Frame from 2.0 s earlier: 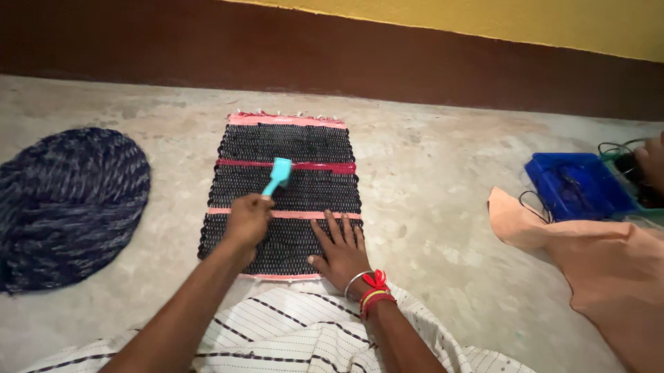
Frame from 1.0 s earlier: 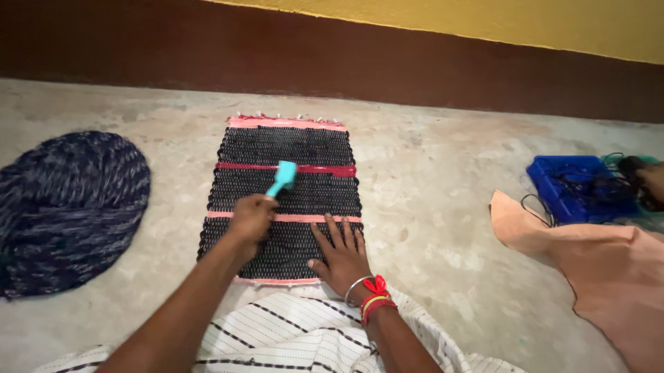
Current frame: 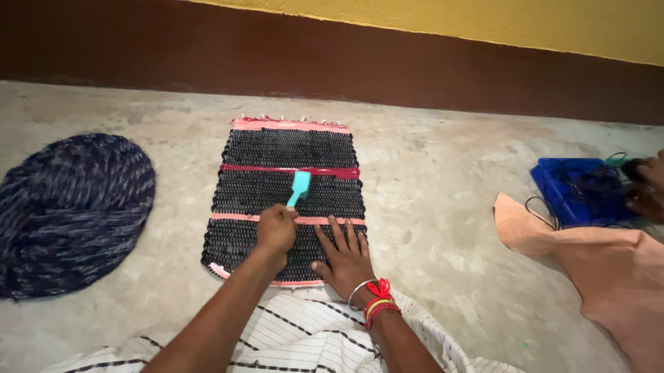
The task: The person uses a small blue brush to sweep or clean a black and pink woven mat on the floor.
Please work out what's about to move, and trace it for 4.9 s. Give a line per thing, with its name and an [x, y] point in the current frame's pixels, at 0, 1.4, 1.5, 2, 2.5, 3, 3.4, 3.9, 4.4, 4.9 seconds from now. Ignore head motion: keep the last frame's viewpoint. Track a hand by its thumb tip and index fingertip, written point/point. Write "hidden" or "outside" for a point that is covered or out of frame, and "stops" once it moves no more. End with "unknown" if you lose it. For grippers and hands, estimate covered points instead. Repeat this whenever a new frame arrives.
small light blue brush: [298, 189] [210, 214] [210, 215] [266, 223] [228, 213] [243, 209] [251, 213] [231, 224] [280, 240] [192, 242]
left hand: [293, 211]/[300, 214] [201, 243]/[204, 251] [207, 243]/[213, 249] [252, 249]/[261, 256] [227, 244]/[235, 251] [233, 234]/[239, 241] [248, 245]/[256, 251] [220, 254]/[226, 259] [270, 273]/[278, 282] [187, 275]/[196, 282]

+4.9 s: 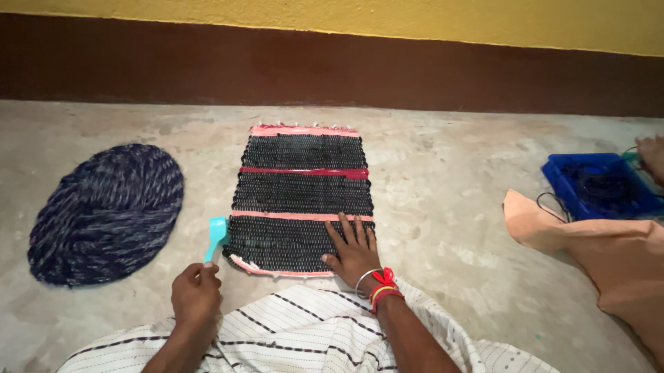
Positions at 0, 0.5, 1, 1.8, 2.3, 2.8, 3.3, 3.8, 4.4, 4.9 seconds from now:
small light blue brush: [215, 237] [284, 257] [233, 254] [220, 251] [252, 211] [260, 219] [279, 229] [241, 247] [291, 261] [223, 249]
left hand: [211, 267]/[218, 274] [272, 293]/[278, 298] [234, 285]/[243, 290] [216, 281]/[225, 289] [240, 242]/[242, 241] [250, 250]/[252, 246] [265, 258]/[274, 263] [230, 278]/[240, 282] [280, 291]/[285, 300] [220, 278]/[230, 286]

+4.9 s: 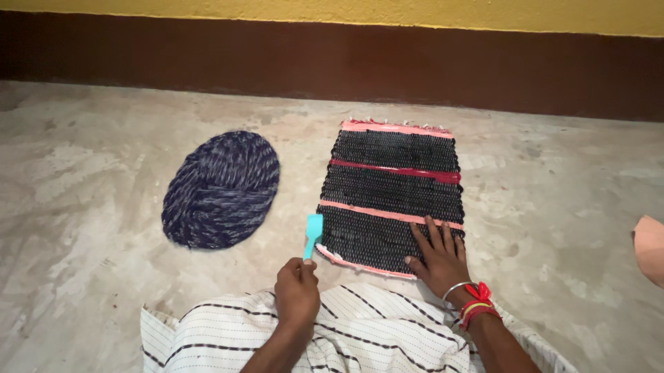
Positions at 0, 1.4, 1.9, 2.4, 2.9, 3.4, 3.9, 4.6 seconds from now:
small light blue brush: [312, 235] [349, 212] stops
left hand: [308, 262]/[315, 271] [338, 236]/[344, 243] [342, 235]/[348, 242] [342, 241]/[348, 246] [345, 238]/[350, 249] stops

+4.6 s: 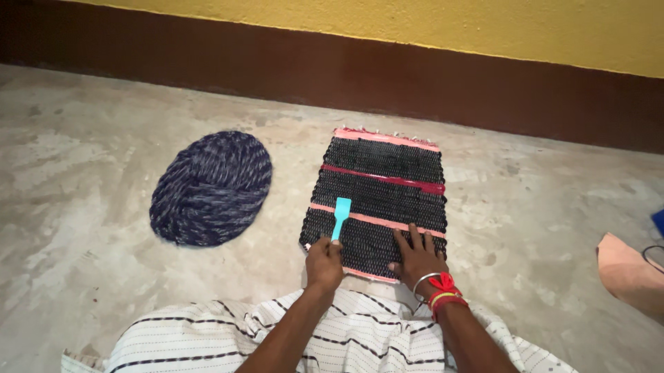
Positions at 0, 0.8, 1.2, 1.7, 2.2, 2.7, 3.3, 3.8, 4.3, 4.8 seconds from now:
small light blue brush: [340, 217] [315, 215] [349, 220] [306, 211] [353, 212] [325, 202] [310, 194] [378, 204] [312, 188] [363, 199]
left hand: [336, 243]/[341, 253] [311, 240]/[316, 249] [340, 247]/[346, 251] [296, 235]/[302, 244] [343, 237]/[350, 241] [320, 223]/[325, 228] [303, 213]/[308, 219] [368, 226]/[373, 232] [307, 208]/[310, 213] [352, 220]/[357, 224]

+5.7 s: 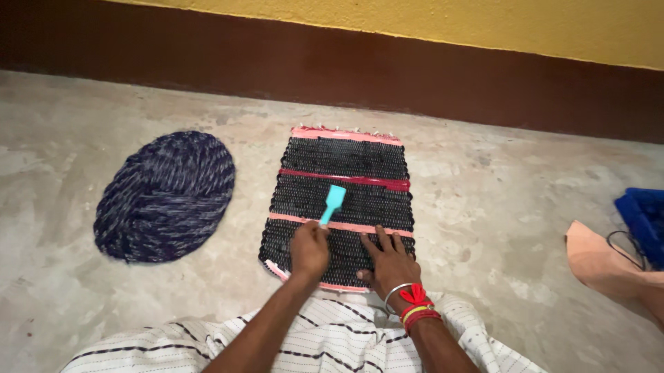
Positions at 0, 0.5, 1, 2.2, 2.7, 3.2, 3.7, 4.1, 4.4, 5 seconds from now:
small light blue brush: [332, 204] [271, 195] [326, 193] [277, 165] [328, 179] [307, 175] [280, 192] [342, 208] [294, 201] [337, 223]
left hand: [322, 227]/[325, 230] [265, 216]/[270, 221] [313, 213]/[318, 219] [276, 183]/[276, 188] [315, 197]/[319, 201] [301, 196]/[308, 199] [270, 214]/[274, 221] [329, 233]/[336, 236] [281, 224]/[287, 227] [329, 252]/[336, 254]

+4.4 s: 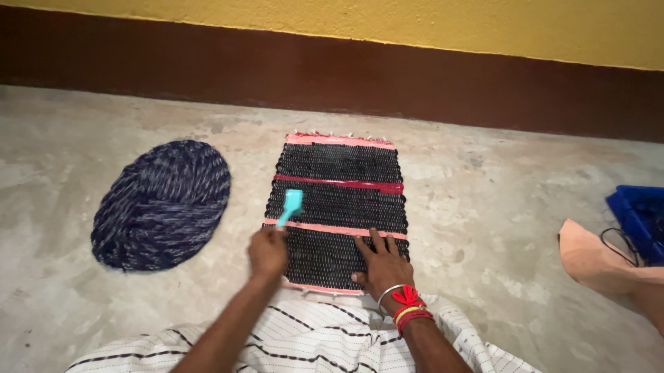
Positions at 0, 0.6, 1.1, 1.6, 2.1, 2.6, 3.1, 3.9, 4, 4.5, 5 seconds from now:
small light blue brush: [289, 207] [332, 227] [276, 222] [301, 235] [288, 236] [276, 246] [337, 255] [324, 270] [318, 269] [243, 259] [300, 280]
left hand: [277, 230]/[283, 232] [325, 257]/[332, 258] [271, 249]/[278, 255] [289, 263]/[296, 267] [282, 269]/[291, 270] [262, 279]/[268, 279] [323, 286]/[329, 292] [309, 302]/[314, 311] [303, 300]/[306, 307] [236, 296]/[243, 302] [286, 311]/[287, 319]

